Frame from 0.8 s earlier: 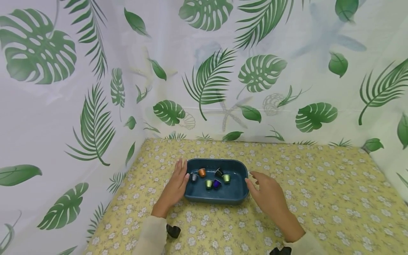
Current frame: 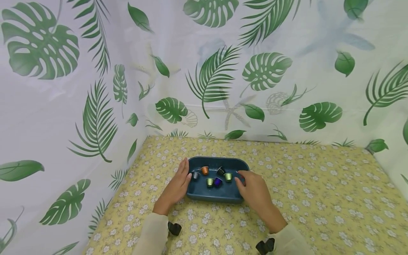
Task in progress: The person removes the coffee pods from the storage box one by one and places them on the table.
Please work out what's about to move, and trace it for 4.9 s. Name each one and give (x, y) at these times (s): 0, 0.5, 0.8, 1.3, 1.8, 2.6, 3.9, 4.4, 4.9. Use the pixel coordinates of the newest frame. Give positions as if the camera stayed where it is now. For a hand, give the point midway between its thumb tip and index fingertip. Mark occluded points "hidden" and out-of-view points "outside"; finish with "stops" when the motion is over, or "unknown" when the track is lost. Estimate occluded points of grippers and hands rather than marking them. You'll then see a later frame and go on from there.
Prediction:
right hand: (239, 172) (234, 172) (232, 171) (231, 174) (230, 177) (229, 176) (229, 176) (232, 173) (233, 174)

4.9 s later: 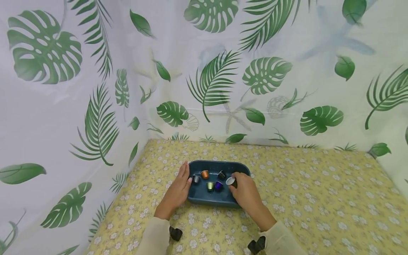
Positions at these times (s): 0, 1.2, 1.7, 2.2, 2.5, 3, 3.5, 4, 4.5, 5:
light green coffee pod: (231, 181) (236, 183) (238, 185) (243, 186) (247, 186) (252, 184) (258, 183) (260, 185) (262, 185) (264, 186)
right hand: (234, 177) (238, 180) (240, 181) (245, 182) (248, 181) (253, 179) (258, 178) (261, 180) stops

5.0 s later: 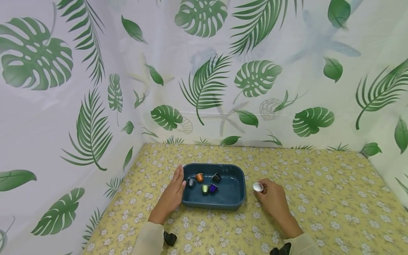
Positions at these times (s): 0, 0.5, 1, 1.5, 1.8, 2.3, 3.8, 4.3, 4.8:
right hand: (258, 181) (259, 182) (259, 183) (259, 183) (260, 183) (263, 183) (264, 177) (258, 176) (251, 176)

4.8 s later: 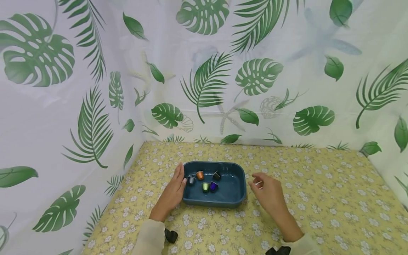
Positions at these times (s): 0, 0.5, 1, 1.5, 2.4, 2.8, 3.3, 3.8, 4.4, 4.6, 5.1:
right hand: (252, 174) (243, 177) (237, 178) (235, 178) (230, 177) (227, 176) (225, 176) (222, 176) (220, 177) stops

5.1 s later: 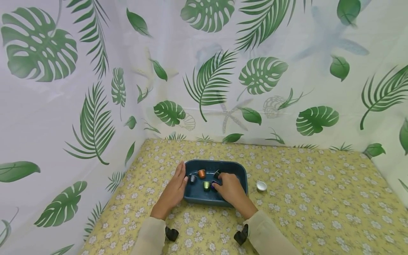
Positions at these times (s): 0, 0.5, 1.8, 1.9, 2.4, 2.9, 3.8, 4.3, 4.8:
purple coffee pod: (215, 184) (215, 184) (214, 184) (214, 184) (213, 184) (213, 185) (214, 184) (221, 180) (229, 181)
right hand: (220, 177) (219, 176) (218, 177) (217, 177) (217, 180) (217, 184) (217, 181) (223, 178) (230, 178)

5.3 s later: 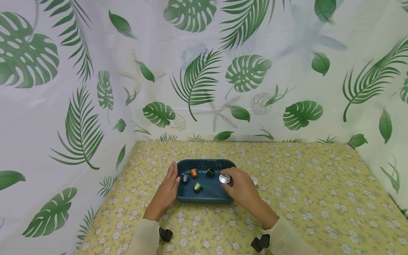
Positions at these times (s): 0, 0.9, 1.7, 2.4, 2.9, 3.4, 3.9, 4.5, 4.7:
purple coffee pod: (225, 178) (240, 182) (252, 180) (260, 179) (264, 178) (265, 179) (267, 180) stops
right hand: (226, 175) (240, 178) (251, 175) (258, 174) (261, 173) (263, 174) stops

